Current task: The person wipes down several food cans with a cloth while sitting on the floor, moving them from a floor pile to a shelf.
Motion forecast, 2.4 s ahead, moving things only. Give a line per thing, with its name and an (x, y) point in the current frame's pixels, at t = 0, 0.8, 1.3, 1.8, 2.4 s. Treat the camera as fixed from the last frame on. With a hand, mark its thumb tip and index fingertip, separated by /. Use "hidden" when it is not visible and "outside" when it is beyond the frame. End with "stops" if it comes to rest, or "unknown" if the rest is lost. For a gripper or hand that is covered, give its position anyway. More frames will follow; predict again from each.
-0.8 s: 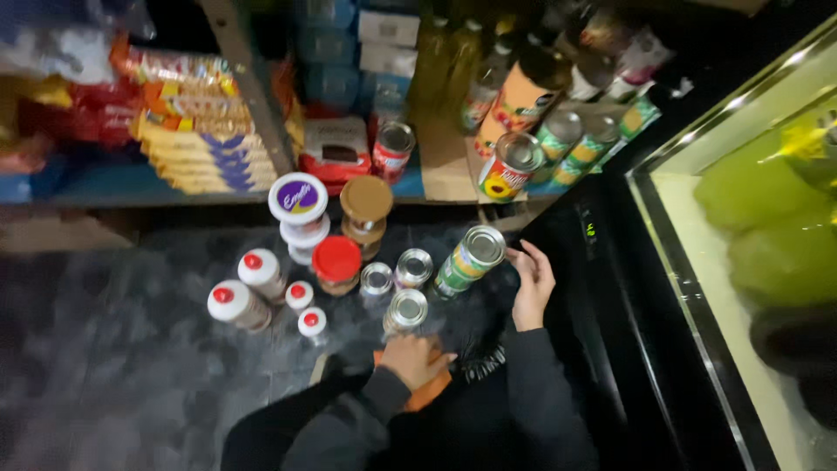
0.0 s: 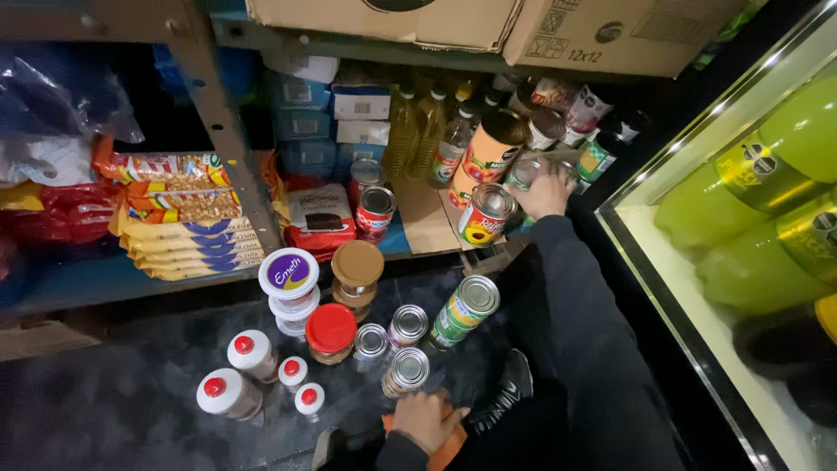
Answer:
orange cloth: (445, 444) (439, 435) (436, 399) (432, 393) (459, 423)
green-labeled food can: (524, 177) (532, 173) (582, 305) outside outside
left hand: (466, 408)/(446, 409) (445, 372)/(423, 401) (410, 346)/(412, 366) (425, 344)/(437, 356) (452, 326)/(463, 316)
right hand: (507, 183)/(544, 155) (517, 181)/(548, 147) (557, 322)/(624, 275) outside/(552, 446) outside

